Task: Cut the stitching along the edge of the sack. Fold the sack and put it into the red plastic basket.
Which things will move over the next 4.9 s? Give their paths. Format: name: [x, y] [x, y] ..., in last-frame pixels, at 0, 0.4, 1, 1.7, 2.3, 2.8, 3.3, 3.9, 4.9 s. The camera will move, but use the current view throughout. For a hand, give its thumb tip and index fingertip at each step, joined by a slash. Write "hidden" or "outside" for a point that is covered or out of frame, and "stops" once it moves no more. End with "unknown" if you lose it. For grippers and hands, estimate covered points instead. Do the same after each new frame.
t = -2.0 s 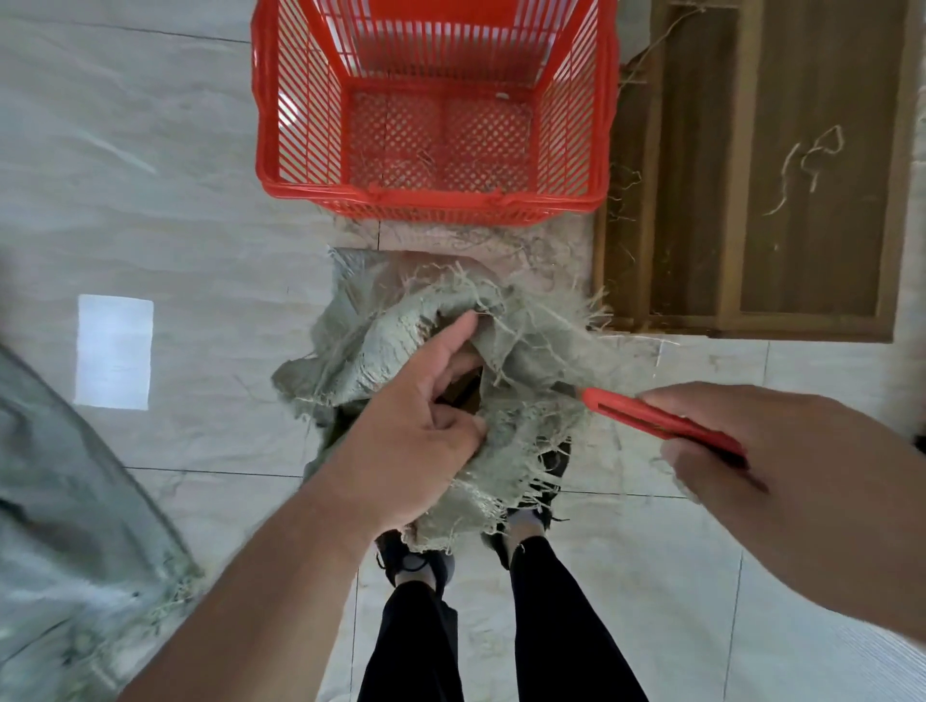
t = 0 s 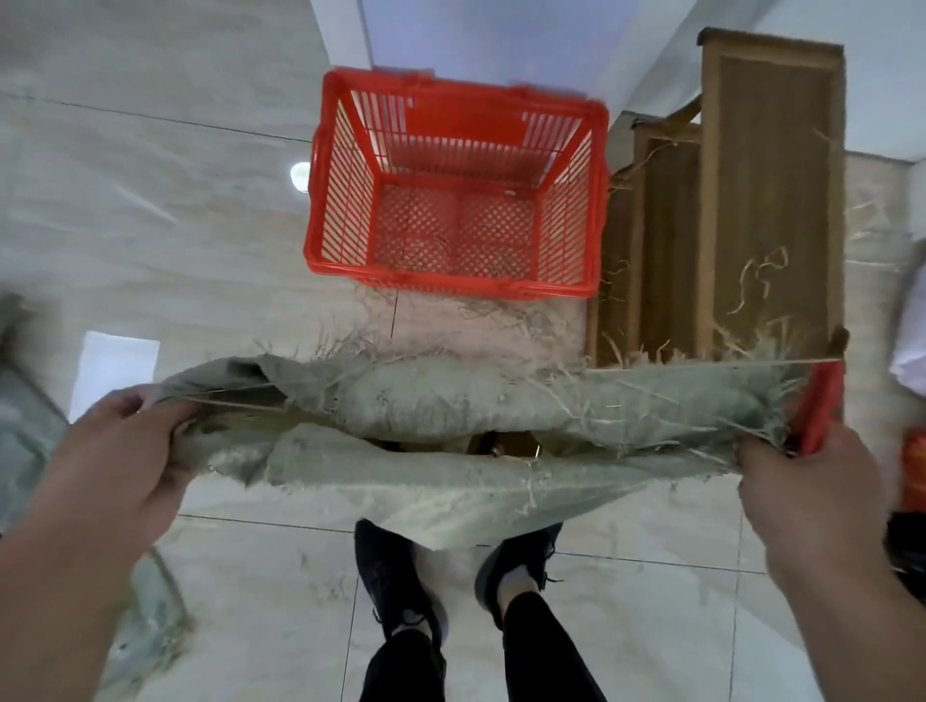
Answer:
grey-green woven sack: [470, 434] [465, 443] [397, 444] [477, 486] [442, 462] [468, 460] [508, 458] [535, 333] [525, 218]
red utility knife: [820, 405] [822, 393] [758, 461] [767, 404] [563, 418] [596, 428] [639, 442] hidden [715, 333]
left hand: [196, 398]/[200, 388] [141, 389]/[165, 413] [536, 572]/[535, 455] [263, 403]/[252, 408] [457, 590]/[492, 520] unknown
right hand: [741, 431]/[749, 440] [765, 428]/[765, 443] [651, 461]/[658, 480] [678, 443]/[682, 432] [475, 465]/[475, 456] unknown

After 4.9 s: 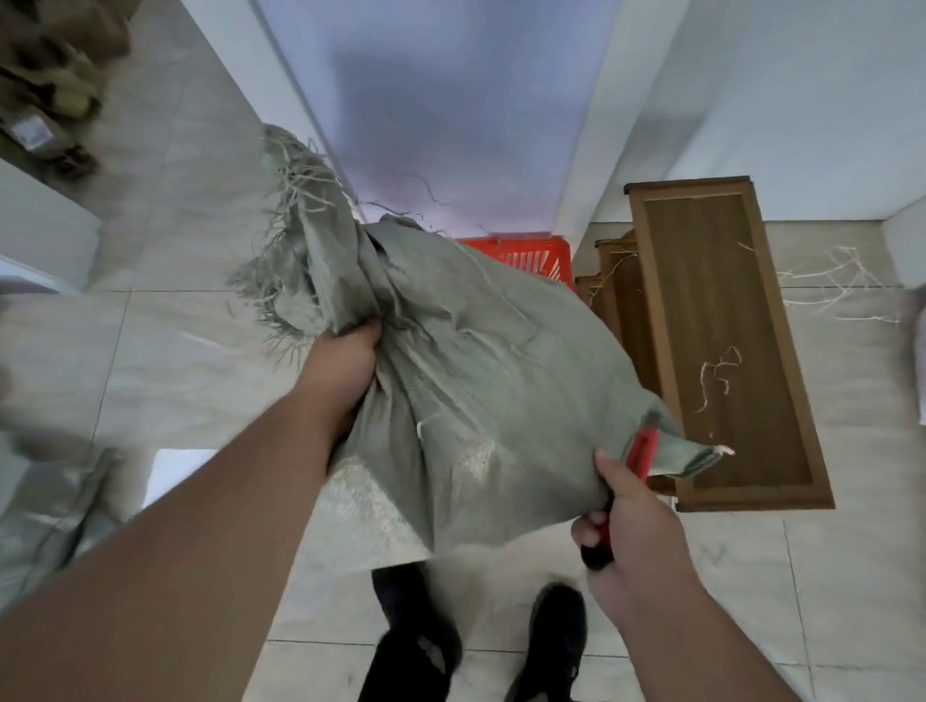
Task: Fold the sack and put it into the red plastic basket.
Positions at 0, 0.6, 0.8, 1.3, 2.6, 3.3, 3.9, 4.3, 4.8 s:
grey-green woven sack: [477, 391] [441, 346] [447, 364] [441, 364] [418, 293] [389, 57] outside hidden hidden
red utility knife: [634, 470] [517, 359] [482, 364] [553, 277] [539, 272] outside hidden hidden hidden
left hand: [383, 317]/[373, 321] [322, 441]/[321, 424] [391, 486]/[369, 465] [315, 423]/[310, 437] [322, 303]/[328, 321] [317, 127]/[341, 138] outside outside unknown
right hand: [593, 448]/[592, 460] [511, 330]/[521, 315] [478, 334]/[493, 311] [513, 294]/[523, 300] [494, 290]/[505, 307] outside unknown

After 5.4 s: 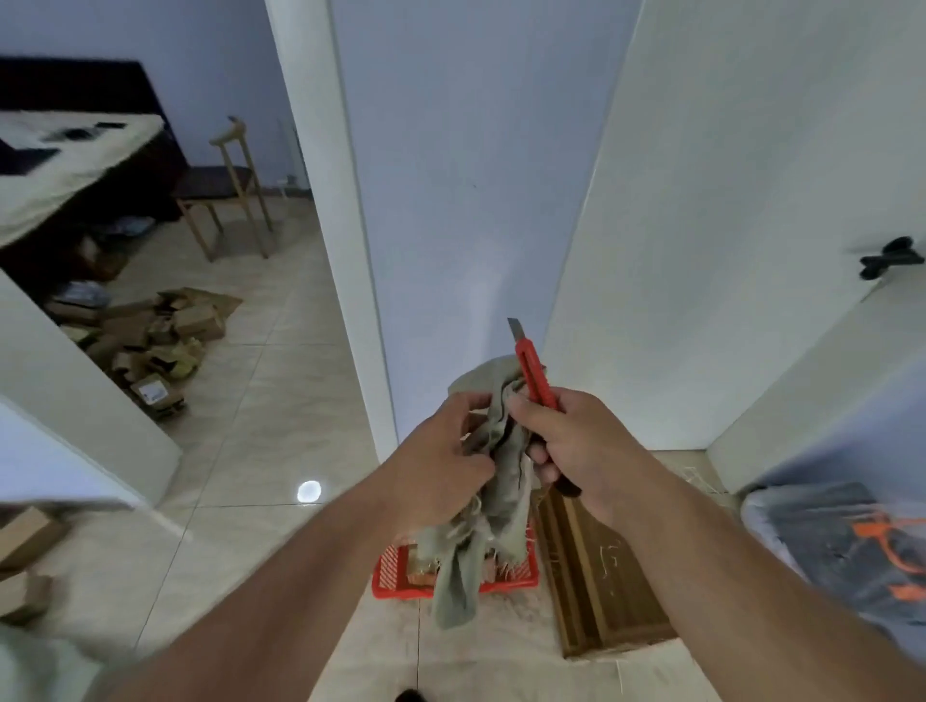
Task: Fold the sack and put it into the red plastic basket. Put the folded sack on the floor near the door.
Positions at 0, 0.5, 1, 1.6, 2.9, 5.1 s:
grey-green woven sack: [485, 485] [661, 690] outside outside outside outside
red utility knife: [538, 388] [797, 482] [897, 518] outside outside outside
left hand: [489, 456]/[497, 396] [576, 501]/[576, 542] [267, 628]/[267, 617] outside outside outside
right hand: [506, 402]/[514, 419] [761, 512]/[757, 534] [895, 580]/[858, 555] outside outside outside

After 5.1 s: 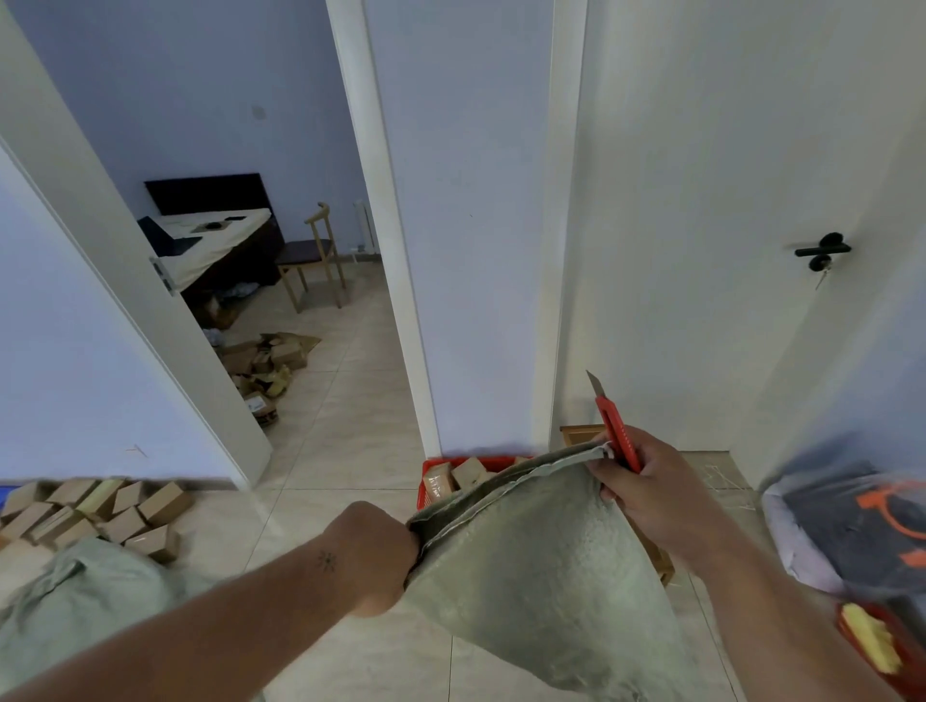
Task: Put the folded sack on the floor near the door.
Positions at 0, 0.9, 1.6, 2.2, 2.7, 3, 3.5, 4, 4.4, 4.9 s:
grey-green woven sack: [550, 572] [498, 517] [527, 526] [530, 526] [509, 499] [490, 486] [536, 420] [531, 447] [517, 477] [523, 503]
red utility knife: [618, 434] [675, 413] [684, 405] [695, 402] [707, 363] [700, 360] [699, 367] [698, 374] [693, 388] [699, 385]
left hand: [400, 559]/[383, 567] [407, 416]/[416, 429] [393, 414]/[420, 414] [400, 423]/[397, 423] [376, 355]/[373, 337] [402, 385]/[409, 377] [440, 467]/[444, 428] [423, 374]/[438, 368] [414, 352]/[427, 350] [408, 361]/[434, 373]
right hand: [590, 454]/[592, 466] [636, 425]/[639, 431] [649, 415]/[649, 422] [655, 414]/[654, 415] [653, 362]/[651, 378] [651, 359]/[653, 370] [623, 366]/[614, 355] [640, 416]/[605, 407] [636, 413]/[626, 428] [632, 390]/[622, 401]

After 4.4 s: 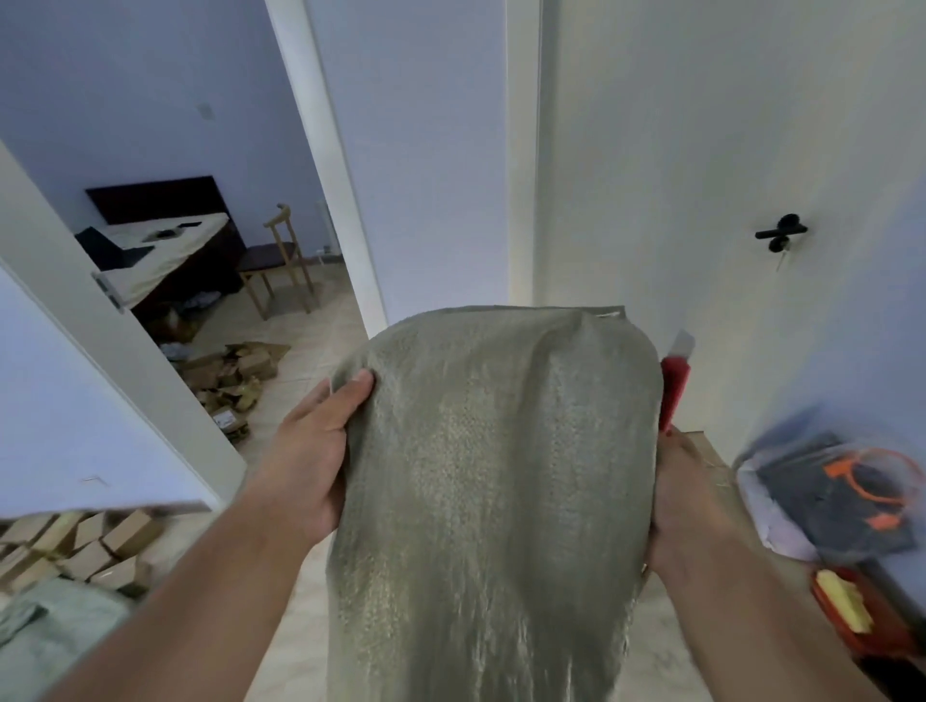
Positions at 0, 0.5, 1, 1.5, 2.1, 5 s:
grey-green woven sack: [495, 499] [502, 526] [525, 550] [579, 510] [533, 491] [579, 545]
red utility knife: [671, 391] [677, 387] [672, 401] [707, 358] [639, 346] [604, 342]
left hand: [375, 371]/[390, 367] [368, 382]/[400, 390] [408, 402]/[404, 419] [441, 462]/[439, 396] [420, 388]/[425, 381] [521, 508]/[539, 482]
right hand: [614, 419]/[605, 438] [609, 396]/[599, 407] [611, 423]/[630, 424] [662, 369]/[664, 357] [625, 379]/[639, 387] [573, 374]/[562, 394]

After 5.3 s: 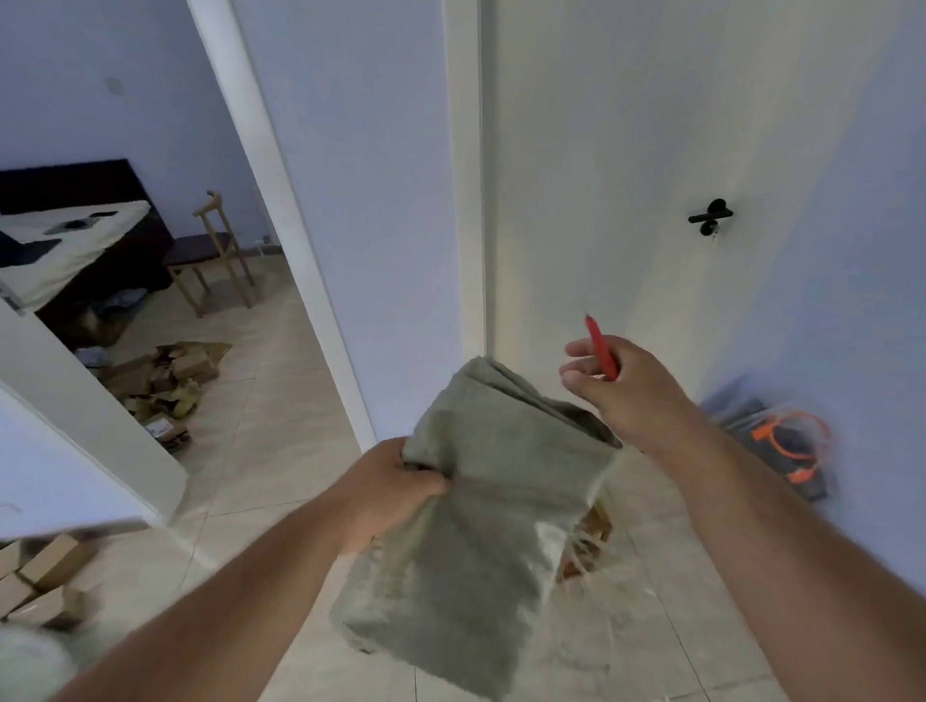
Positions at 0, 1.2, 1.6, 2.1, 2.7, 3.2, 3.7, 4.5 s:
grey-green woven sack: [477, 521] [461, 498] [680, 580] outside outside outside hidden outside
red utility knife: [602, 349] [611, 455] [898, 577] outside outside hidden hidden hidden
left hand: [446, 487]/[460, 471] [334, 470]/[374, 461] [578, 536]/[590, 539] outside outside outside outside outside
right hand: [562, 369]/[563, 354] [548, 504]/[551, 444] [815, 602]/[827, 521] outside outside unknown

